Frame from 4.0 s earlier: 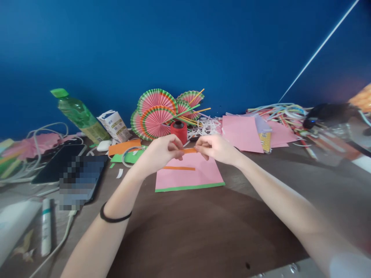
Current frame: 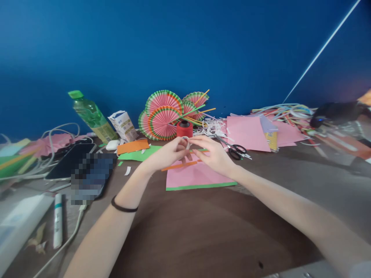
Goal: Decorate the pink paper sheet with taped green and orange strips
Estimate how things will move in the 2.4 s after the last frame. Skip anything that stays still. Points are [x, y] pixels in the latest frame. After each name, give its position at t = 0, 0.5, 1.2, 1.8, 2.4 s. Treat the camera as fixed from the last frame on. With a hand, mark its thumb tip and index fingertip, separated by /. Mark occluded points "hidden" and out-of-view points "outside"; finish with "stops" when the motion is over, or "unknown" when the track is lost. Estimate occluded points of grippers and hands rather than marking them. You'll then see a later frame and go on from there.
long orange paper strip: [179, 166] [184, 173] stops
thin white tape roll: [184, 144] [185, 148] [181, 146] [167, 151] [156, 154]
left hand: [191, 151]/[190, 149] [188, 151]/[186, 158] [177, 147]/[185, 149] [176, 159]/[170, 155] [186, 173]/[177, 164]
right hand: [196, 150]/[187, 143] [194, 150]/[197, 149] [196, 147]/[201, 149] [208, 151]/[209, 144] [213, 162]/[211, 146]

